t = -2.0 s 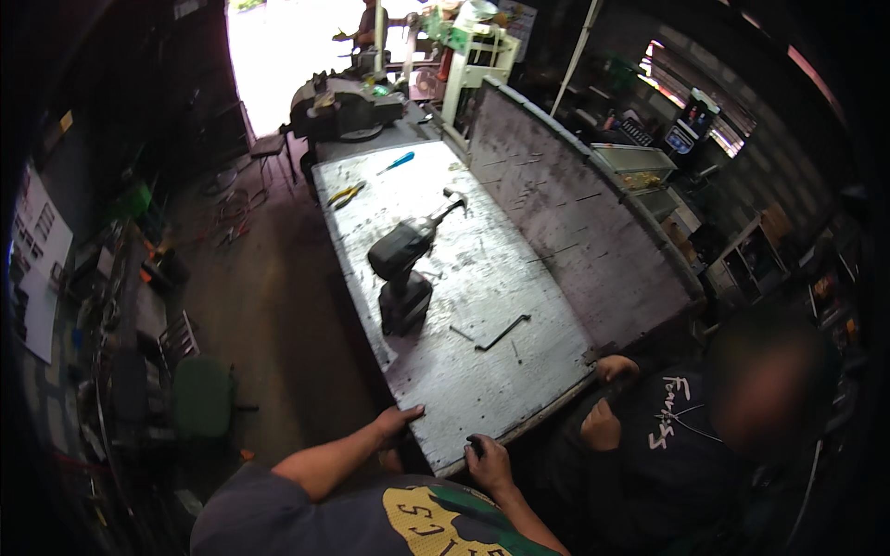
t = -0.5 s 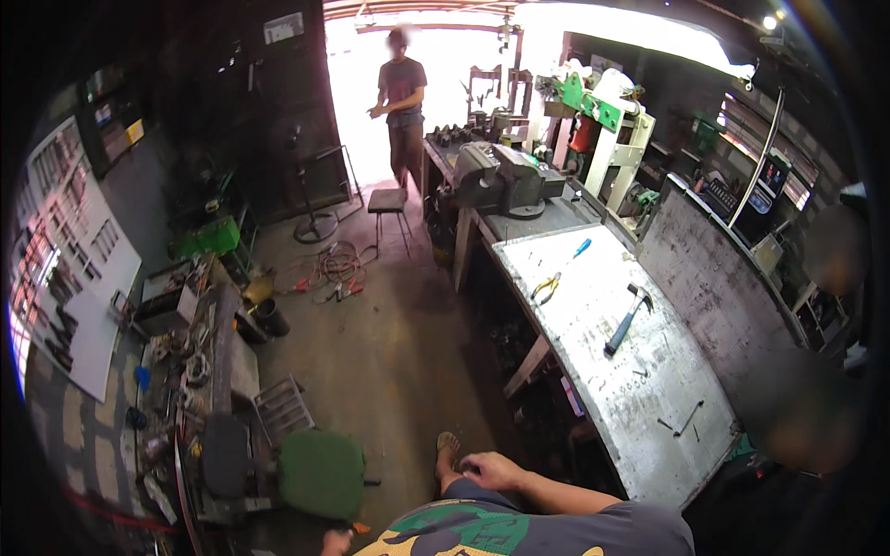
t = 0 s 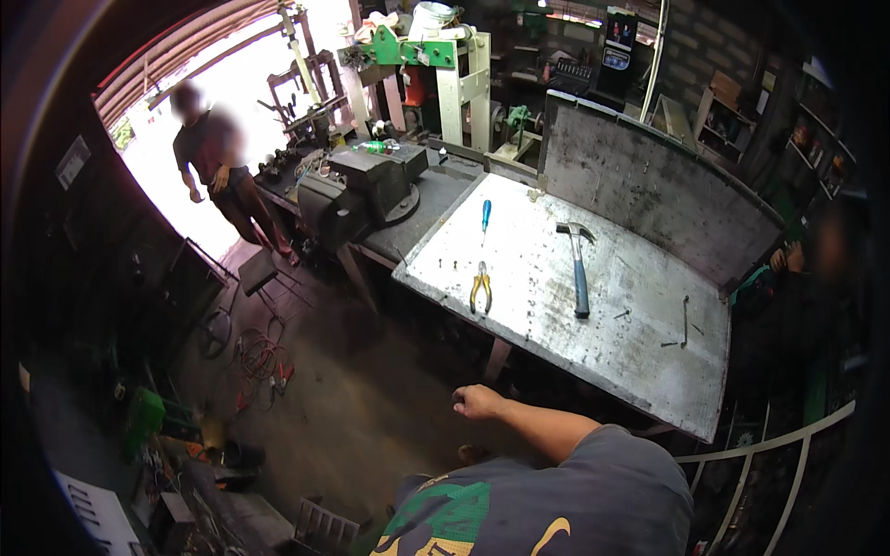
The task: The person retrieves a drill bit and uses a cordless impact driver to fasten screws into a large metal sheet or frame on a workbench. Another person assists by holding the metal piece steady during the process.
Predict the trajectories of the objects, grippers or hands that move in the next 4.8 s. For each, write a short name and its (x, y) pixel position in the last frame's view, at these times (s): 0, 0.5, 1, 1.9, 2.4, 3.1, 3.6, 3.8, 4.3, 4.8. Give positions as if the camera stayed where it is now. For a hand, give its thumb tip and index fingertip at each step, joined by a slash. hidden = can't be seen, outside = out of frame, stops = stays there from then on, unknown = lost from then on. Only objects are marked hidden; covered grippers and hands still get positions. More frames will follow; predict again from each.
left hand: (380, 522)/(371, 522) (304, 469)/(298, 466) (320, 388)/(317, 379) (584, 115)/(580, 103) (583, 114)/(580, 105) (630, 143)/(639, 111) (628, 142)/(638, 133) stops
right hand: (457, 410)/(457, 402) (468, 430)/(484, 430) (474, 336)/(462, 345) (478, 334)/(459, 345) (471, 338)/(450, 357) (471, 335)/(459, 351) (522, 373)/(514, 389) (519, 379)/(512, 396) (499, 400)/(496, 416) (498, 406)/(499, 413)

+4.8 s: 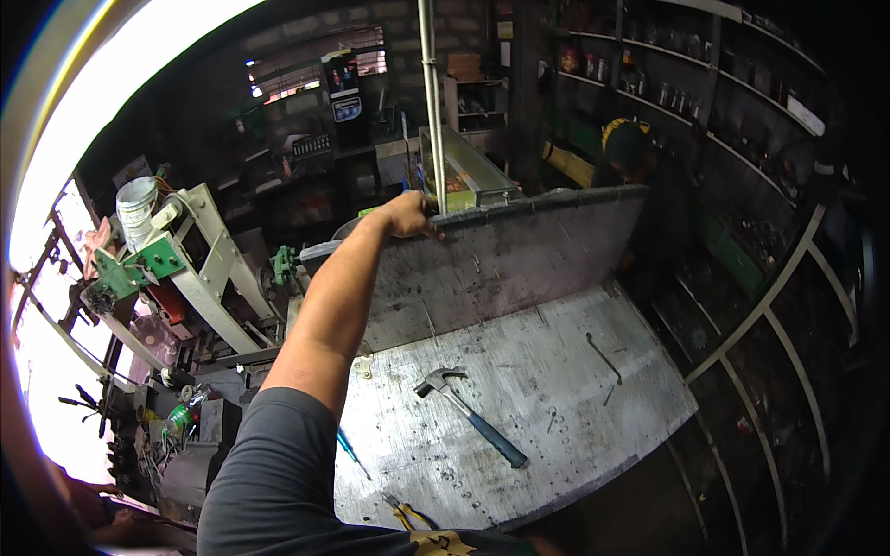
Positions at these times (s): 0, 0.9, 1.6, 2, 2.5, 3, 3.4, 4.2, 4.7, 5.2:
large gray metal panel: (487, 267) (483, 267) (485, 263) (489, 265) (495, 264) (497, 260) (491, 266) (492, 259) (505, 261) (503, 259)
left hand: (438, 240)/(435, 212) (439, 239)/(435, 211) (437, 240)/(433, 215) (442, 241)/(440, 218) (434, 237)/(432, 215) (427, 233)/(430, 210) (427, 233)/(432, 210) (428, 230)/(430, 212) (425, 225)/(419, 200) (544, 435)/(554, 406)
right hand: (509, 548)/(512, 547) (516, 545)/(521, 546) (515, 532)/(519, 537) (513, 502)/(517, 509) (515, 548)/(518, 554) (547, 516)/(536, 518) (544, 500)/(541, 499) (532, 531)/(535, 528) outside outside

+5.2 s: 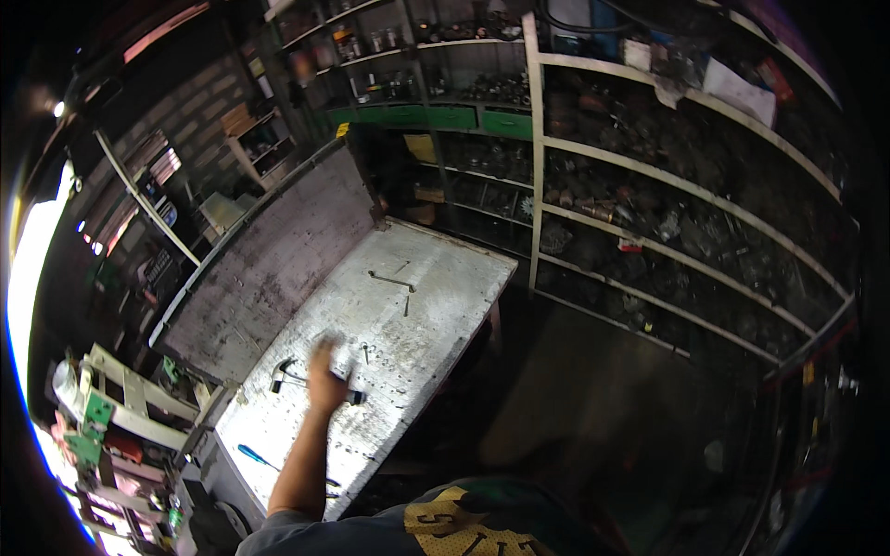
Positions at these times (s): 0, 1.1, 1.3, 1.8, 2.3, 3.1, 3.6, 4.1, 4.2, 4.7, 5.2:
left hand: (351, 367)/(334, 341) (487, 292)/(471, 276) (486, 294)/(469, 282) (487, 298)/(466, 293) (492, 306)/(470, 304) (485, 289)/(462, 284) (477, 287)/(455, 281) (583, 386)/(572, 403) (627, 417)/(630, 430) (642, 361)/(640, 376) (672, 407)/(670, 418)
right hand: (593, 498)/(599, 497) (605, 348)/(611, 350) (588, 327)/(594, 329) (521, 294)/(523, 295) (522, 283)/(530, 283) (512, 268)/(519, 267) (541, 285)/(540, 283) (540, 292)/(539, 291) (538, 290)/(534, 287) (568, 301)/(561, 295) (571, 305)/(568, 297)

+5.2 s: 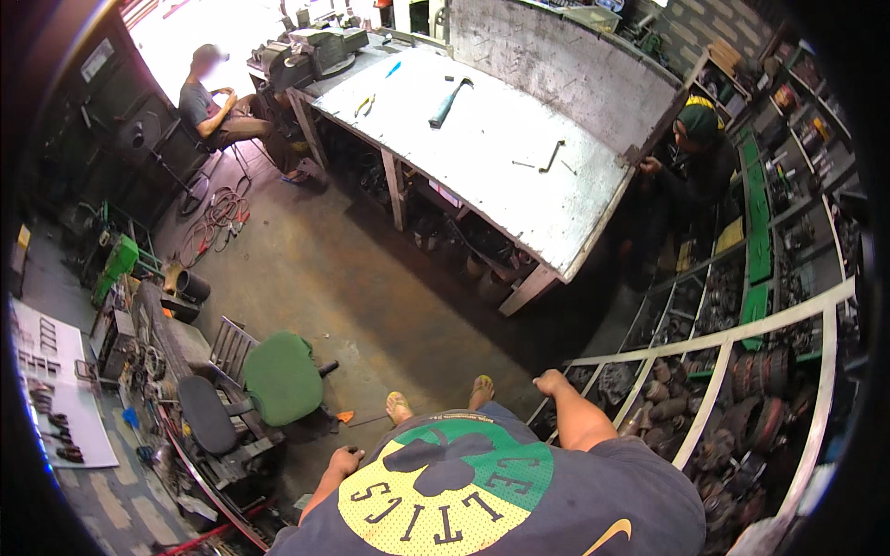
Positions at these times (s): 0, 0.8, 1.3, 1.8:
left hand: (364, 452)/(355, 449) (321, 435)/(317, 432) (319, 425)/(309, 425) (346, 339)/(340, 337)
right hand: (529, 381)/(541, 383) (474, 405)/(486, 407) (470, 404)/(475, 400) (500, 250)/(501, 252)

